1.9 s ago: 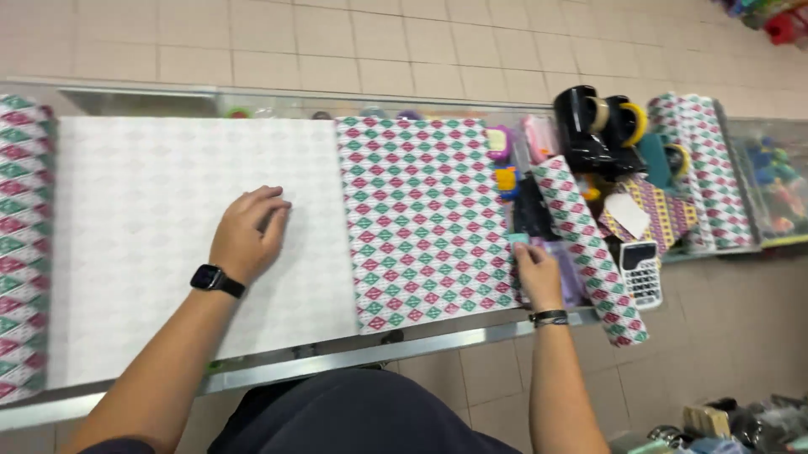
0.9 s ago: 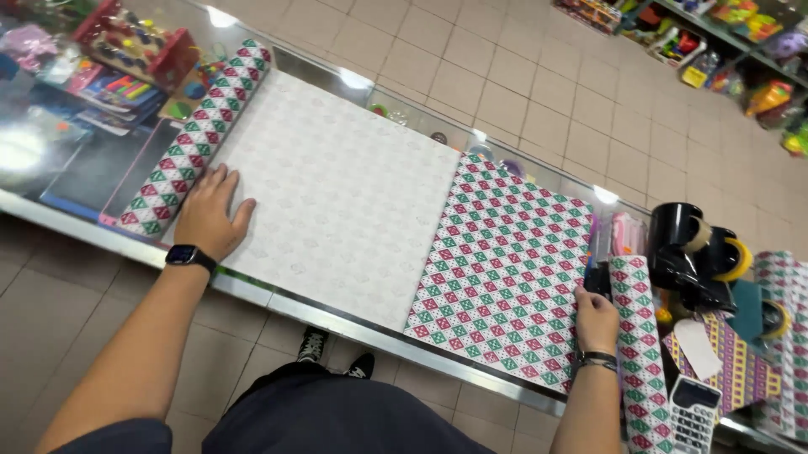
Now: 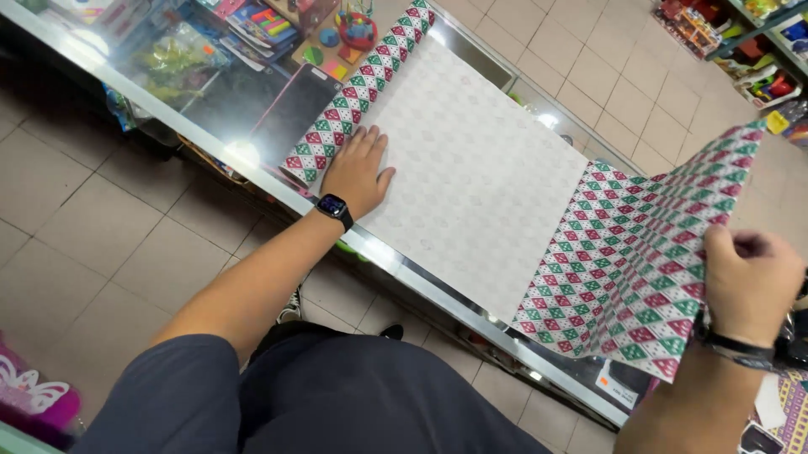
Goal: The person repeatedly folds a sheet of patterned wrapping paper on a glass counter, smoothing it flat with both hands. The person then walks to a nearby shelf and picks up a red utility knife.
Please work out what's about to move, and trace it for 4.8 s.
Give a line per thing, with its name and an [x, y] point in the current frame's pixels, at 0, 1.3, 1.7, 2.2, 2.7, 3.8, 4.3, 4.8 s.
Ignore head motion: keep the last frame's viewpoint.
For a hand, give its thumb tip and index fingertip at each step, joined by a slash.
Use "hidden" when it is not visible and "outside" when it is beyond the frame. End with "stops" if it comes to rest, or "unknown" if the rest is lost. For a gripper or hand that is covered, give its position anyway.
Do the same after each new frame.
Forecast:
diamond-patterned wrapping paper sheet: [530, 214] [416, 151] [416, 154] [437, 166] [437, 172] [425, 156] [413, 155] [408, 154]
left hand: [392, 170]/[384, 136] [451, 147]/[454, 115] [461, 164]/[458, 129] [453, 158]/[460, 131] [441, 155]/[459, 125] [458, 172]/[465, 144] [460, 187]/[472, 149] [463, 184]/[473, 149]
right hand: [716, 234]/[709, 247] [527, 239]/[523, 256] [577, 301]/[568, 306] [545, 295]/[548, 275] [540, 297]/[547, 276] [510, 337]/[538, 299] [481, 326]/[526, 283] [372, 232]/[372, 213]

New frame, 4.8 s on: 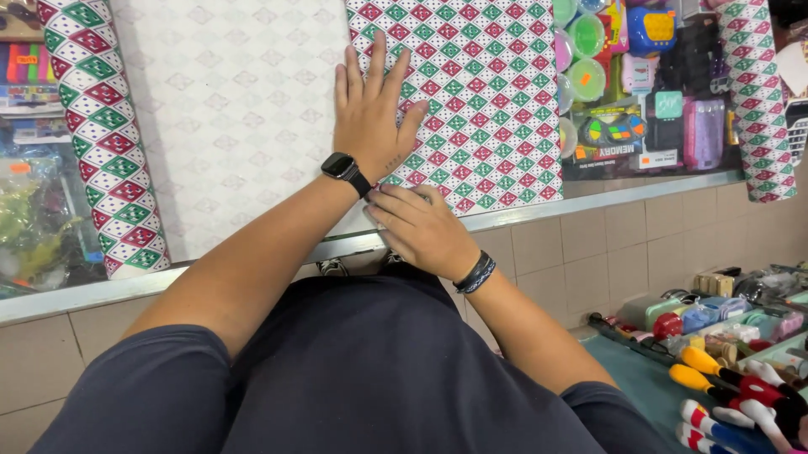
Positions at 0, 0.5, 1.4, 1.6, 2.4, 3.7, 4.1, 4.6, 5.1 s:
diamond-patterned wrapping paper sheet: [347, 116] [349, 119] [346, 118] [342, 113] [337, 90] [347, 94] [372, 80] [406, 105] [423, 99]
left hand: [425, 101]/[405, 48] [439, 113]/[407, 51] [431, 105]/[404, 54] [431, 110]/[408, 55] [476, 125]/[474, 110] [560, 18]/outside outside outside outside
right hand: [381, 226]/[367, 209] [383, 230]/[364, 206] [382, 231]/[366, 204] [384, 229]/[368, 204] [484, 129]/[547, 89] [528, 204]/[563, 122] [544, 215]/[567, 144] [541, 238]/[569, 189] [639, 226]/[644, 203]

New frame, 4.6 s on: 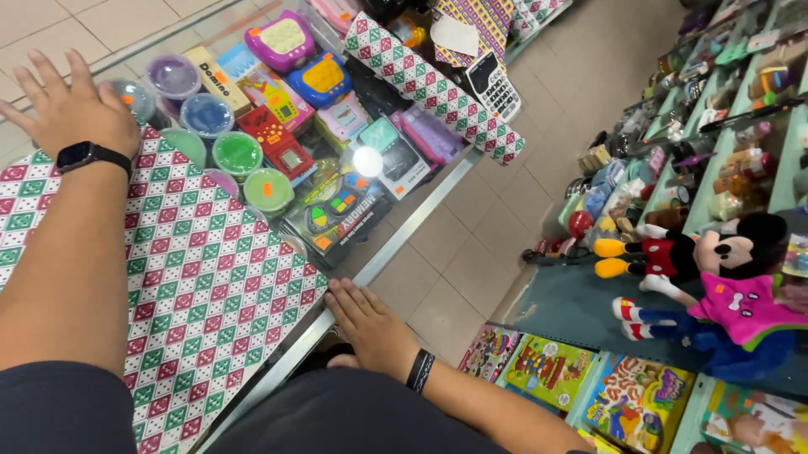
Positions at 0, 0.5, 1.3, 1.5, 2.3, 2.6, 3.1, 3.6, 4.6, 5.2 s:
diamond-patterned wrapping paper sheet: [151, 296] [172, 271] [76, 297] stops
small roll of diamond-patterned wrapping paper: [433, 88] [433, 88] [336, 98] [326, 99] [326, 99] [326, 99] hidden hidden hidden hidden
left hand: [103, 85]/[68, 53] [73, 83]/[81, 89] [403, 231]/[395, 218] [382, 315]/[376, 302] [352, 440]/[343, 432] outside outside outside outside outside
right hand: [325, 365]/[327, 295] [403, 289]/[397, 261] [426, 179]/[426, 128] [462, 202]/[468, 203] [402, 321]/[411, 312] [366, 332]/[380, 335] outside/[289, 418] outside outside outside

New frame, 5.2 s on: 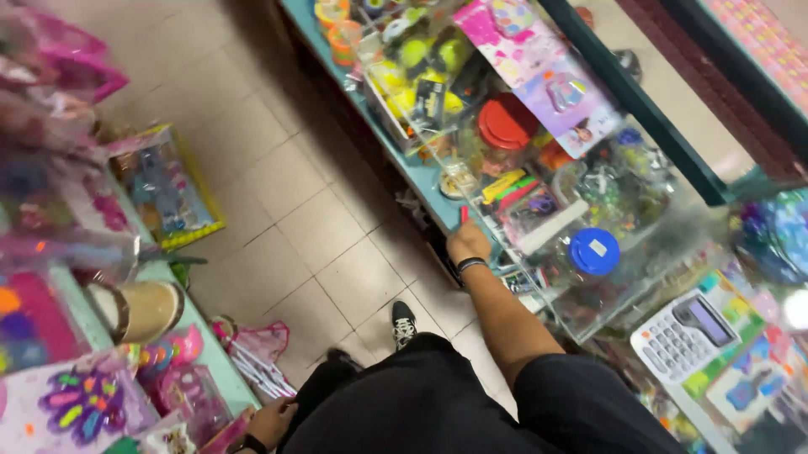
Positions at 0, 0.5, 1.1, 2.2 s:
red utility knife: [465, 217] [482, 308] outside outside
left hand: [296, 403]/[298, 400] [272, 283]/[268, 281] [414, 357]/[410, 346] outside
right hand: [460, 232]/[464, 229] [475, 331]/[478, 321] outside outside

